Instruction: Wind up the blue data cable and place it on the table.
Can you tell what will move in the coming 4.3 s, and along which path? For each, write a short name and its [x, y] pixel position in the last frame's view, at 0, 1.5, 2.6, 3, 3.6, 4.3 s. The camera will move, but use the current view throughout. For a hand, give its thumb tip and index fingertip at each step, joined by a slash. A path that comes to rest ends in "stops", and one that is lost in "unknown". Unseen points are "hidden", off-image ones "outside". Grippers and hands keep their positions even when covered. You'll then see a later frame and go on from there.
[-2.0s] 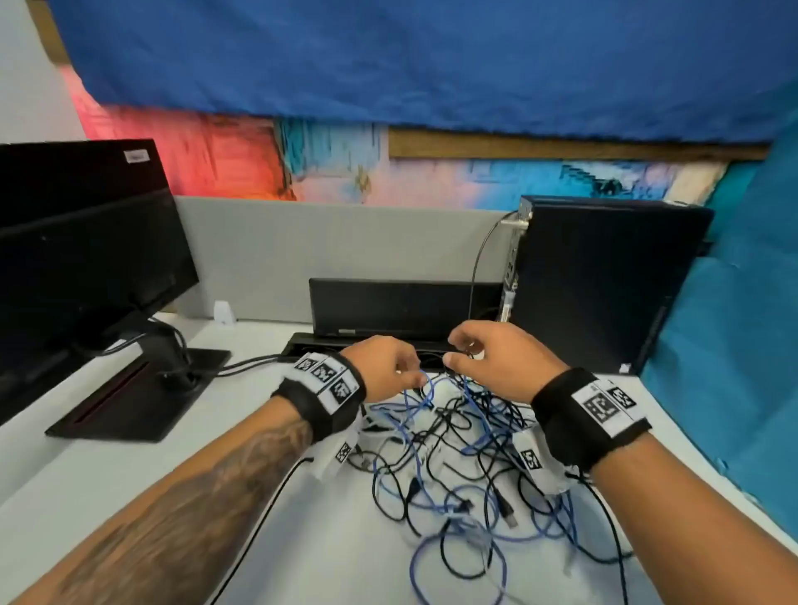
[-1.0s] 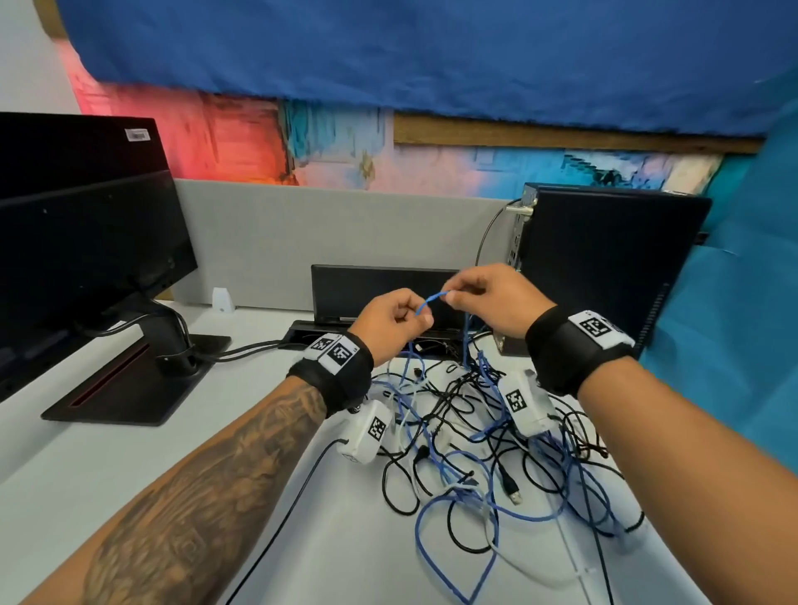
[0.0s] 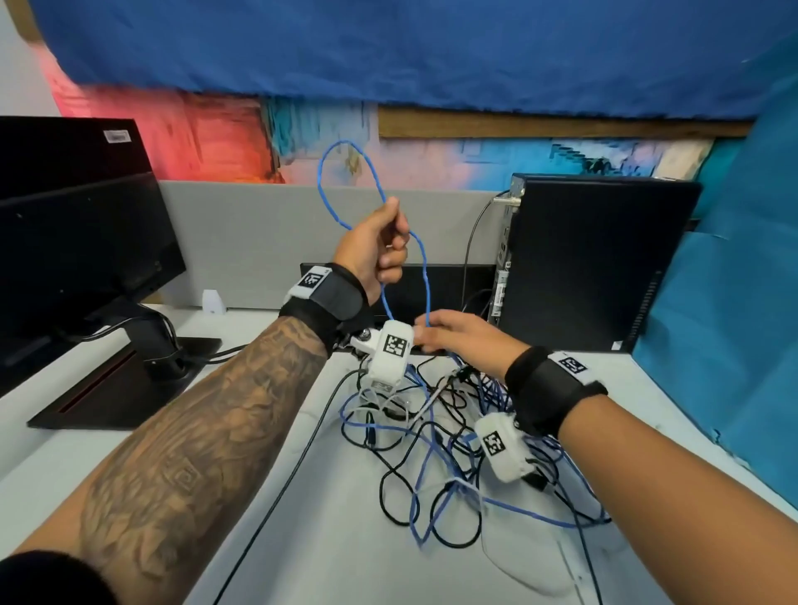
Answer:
blue data cable: [377, 234] [430, 277] [370, 238] [389, 244] [397, 283] [402, 289]
left hand: [392, 200]/[400, 226] [378, 263]/[391, 276] [304, 183]/[321, 200] [323, 184]/[332, 211] [374, 263]/[384, 279] [382, 265]/[387, 285]
right hand: [411, 340]/[412, 327] [435, 353]/[428, 335] [419, 308]/[421, 299] [395, 290]/[396, 303] [396, 356]/[402, 337] [436, 279]/[425, 300]

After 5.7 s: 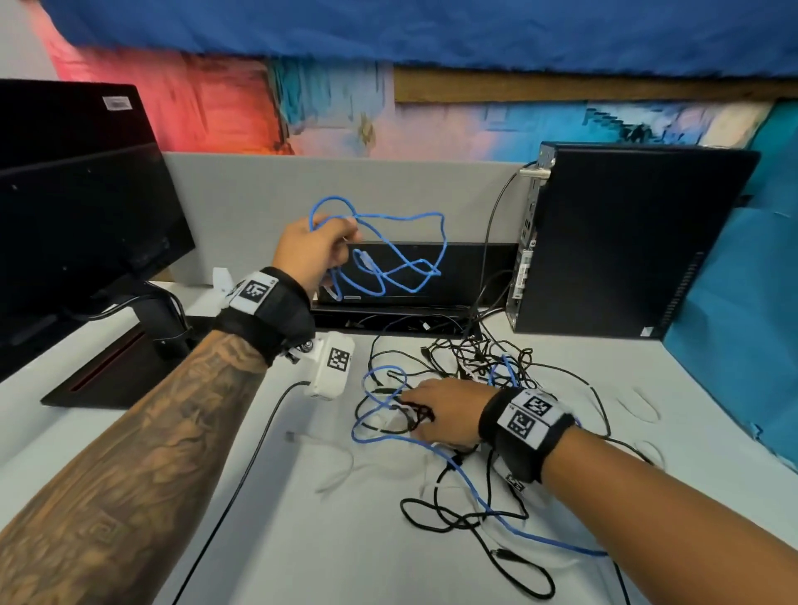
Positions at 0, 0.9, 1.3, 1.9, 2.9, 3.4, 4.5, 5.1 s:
blue data cable: [378, 250] [390, 309] [410, 336] [436, 361] [450, 403] [446, 384] [436, 405] [462, 357]
tangle of black and white cables: [486, 418] [524, 434] stops
left hand: [352, 220]/[358, 239] [394, 288]/[387, 302] [370, 305]/[381, 311] [382, 291]/[385, 305] [383, 303]/[398, 306] [379, 281]/[392, 280] [353, 258]/[371, 253] [407, 314]/[426, 337]
right hand: [417, 433]/[403, 399] [443, 283]/[450, 257] [410, 296]/[416, 317] [410, 282]/[405, 297] [409, 334]/[406, 348] [424, 322]/[407, 331] [406, 354]/[396, 374] [459, 276]/[449, 282]

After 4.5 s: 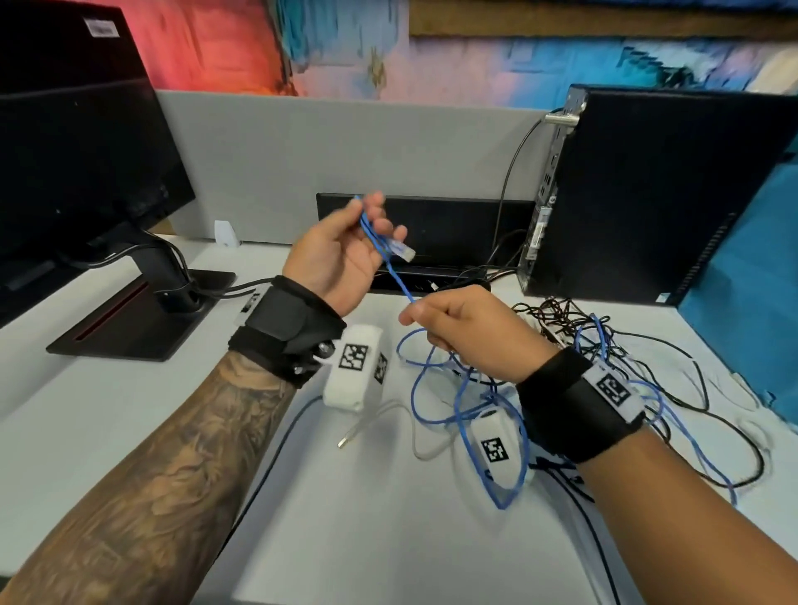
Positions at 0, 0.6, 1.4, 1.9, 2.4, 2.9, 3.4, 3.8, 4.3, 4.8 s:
blue data cable: [446, 362] [476, 313] [427, 305] [425, 261] [400, 297] [498, 285] [392, 259] [380, 269] [392, 286] [374, 243]
left hand: [362, 205]/[382, 200] [420, 266]/[439, 291] [376, 240]/[392, 245] [372, 200]/[375, 231] [361, 226]/[382, 221] [437, 269]/[426, 300] [346, 202]/[353, 211] [366, 238]/[384, 240] [387, 239]/[352, 292] [369, 211]/[388, 210]
right hand: [416, 309]/[406, 330] [476, 227]/[465, 233] [424, 302]/[441, 325] [446, 276]/[439, 294] [412, 318]/[423, 336] [464, 258]/[452, 238] [417, 318]/[411, 315] [431, 294]/[418, 314] [471, 268]/[475, 272] [399, 331]/[387, 326]

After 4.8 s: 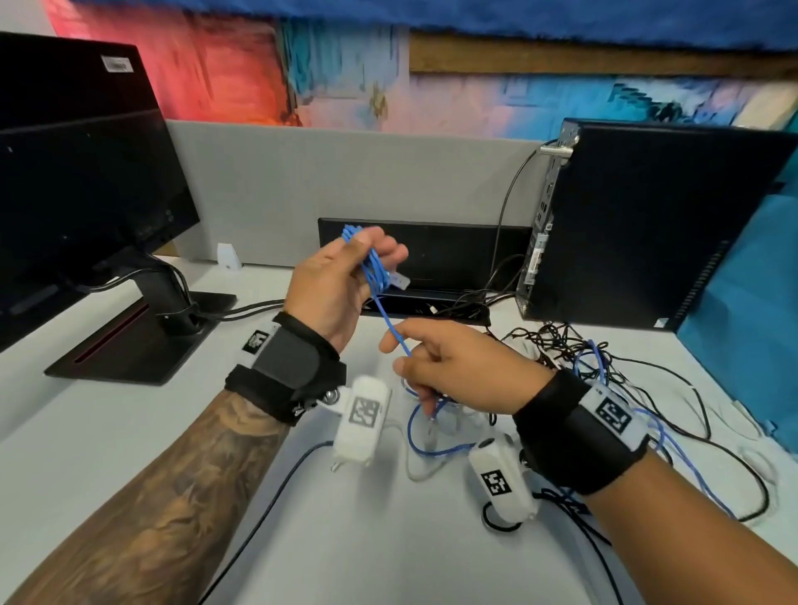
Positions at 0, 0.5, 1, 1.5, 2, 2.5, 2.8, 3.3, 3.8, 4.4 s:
blue data cable: [374, 272] [410, 319] [374, 315] [392, 312] [387, 301] [409, 316] [423, 323] [401, 309] [417, 323] [413, 335]
left hand: [369, 241]/[388, 240] [418, 318]/[400, 345] [370, 289]/[345, 326] [377, 261]/[370, 309] [374, 257]/[349, 301] [397, 265]/[403, 314] [417, 278]/[425, 311] [379, 275]/[395, 282] [391, 292]/[405, 305] [388, 306]/[403, 316]
right hand: [398, 360]/[386, 354] [466, 296]/[462, 312] [560, 236]/[547, 265] [410, 337]/[408, 339] [423, 310]/[398, 308] [424, 307]/[414, 311] [431, 308]/[417, 315] [431, 339]/[428, 333] [474, 301]/[466, 292] [432, 321]/[424, 316]

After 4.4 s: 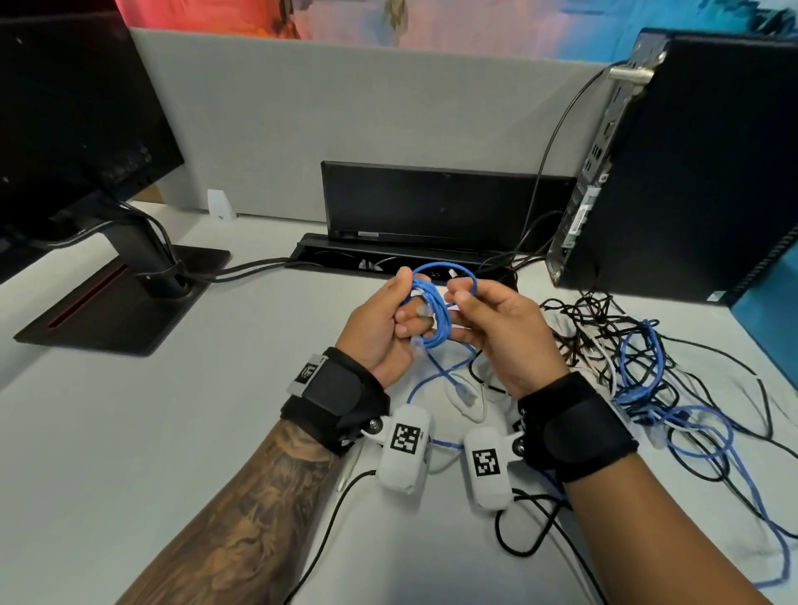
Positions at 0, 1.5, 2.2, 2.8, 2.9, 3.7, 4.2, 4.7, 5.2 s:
blue data cable: [434, 309] [458, 345] [432, 320] [448, 327] [442, 319] [456, 325] [457, 322] [458, 315] [491, 329]
left hand: [405, 273]/[423, 286] [466, 328]/[468, 320] [413, 297]/[436, 302] [431, 303]/[455, 307] [429, 300]/[450, 304] [457, 320]/[465, 303] [464, 325]/[468, 300] [463, 310]/[464, 296] [487, 315]/[488, 306]
right hand: [457, 292]/[447, 286] [488, 284]/[480, 291] [511, 297]/[516, 278] [465, 299]/[456, 277] [439, 322]/[454, 267] [470, 293]/[477, 309] [474, 292]/[481, 303] [476, 295]/[474, 271] [546, 261]/[528, 266]

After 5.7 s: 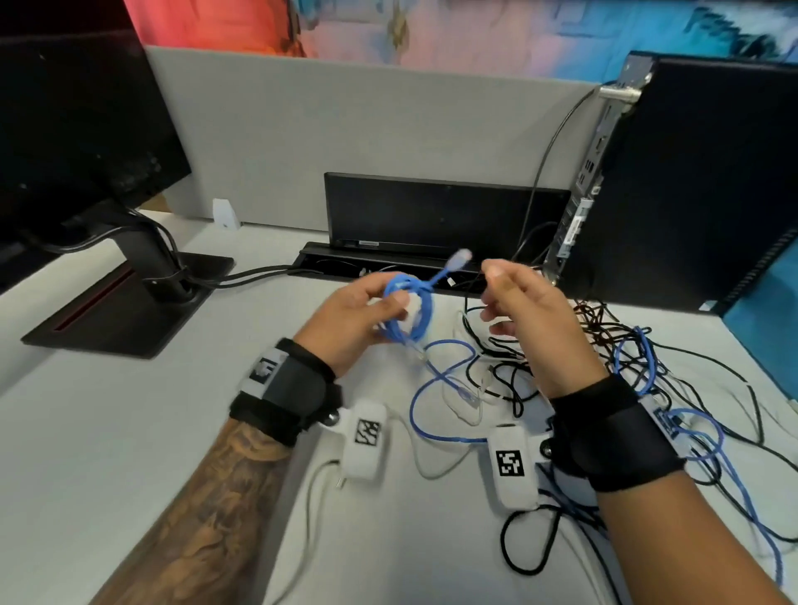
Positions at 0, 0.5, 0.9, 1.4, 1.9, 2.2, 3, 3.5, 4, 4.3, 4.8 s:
blue data cable: [409, 307] [243, 317] [242, 321] [241, 327] [239, 341] stops
blue data cable: [636, 397] [517, 451] [504, 423] [529, 343] [654, 379] [566, 238] [610, 208] [634, 363] [532, 259] [514, 200] [571, 242]
left hand: [396, 295]/[403, 279] [246, 306]/[213, 300] [470, 247]/[475, 258] [436, 257]/[450, 239] [569, 305]/[567, 305] [458, 156]/[464, 165] [476, 122]/[469, 133] [604, 299]/[593, 296] [512, 155]/[530, 185] [461, 96]/[485, 121] [533, 198]/[537, 220]
right hand: [488, 271]/[471, 275] [463, 340]/[460, 351] [481, 208]/[479, 227] [536, 299]/[526, 318] [536, 210]/[508, 203] [566, 390]/[560, 378] [578, 352]/[565, 372] [539, 248]/[546, 240] [561, 367]/[539, 363] [551, 374]/[537, 361] [606, 217]/[594, 222]

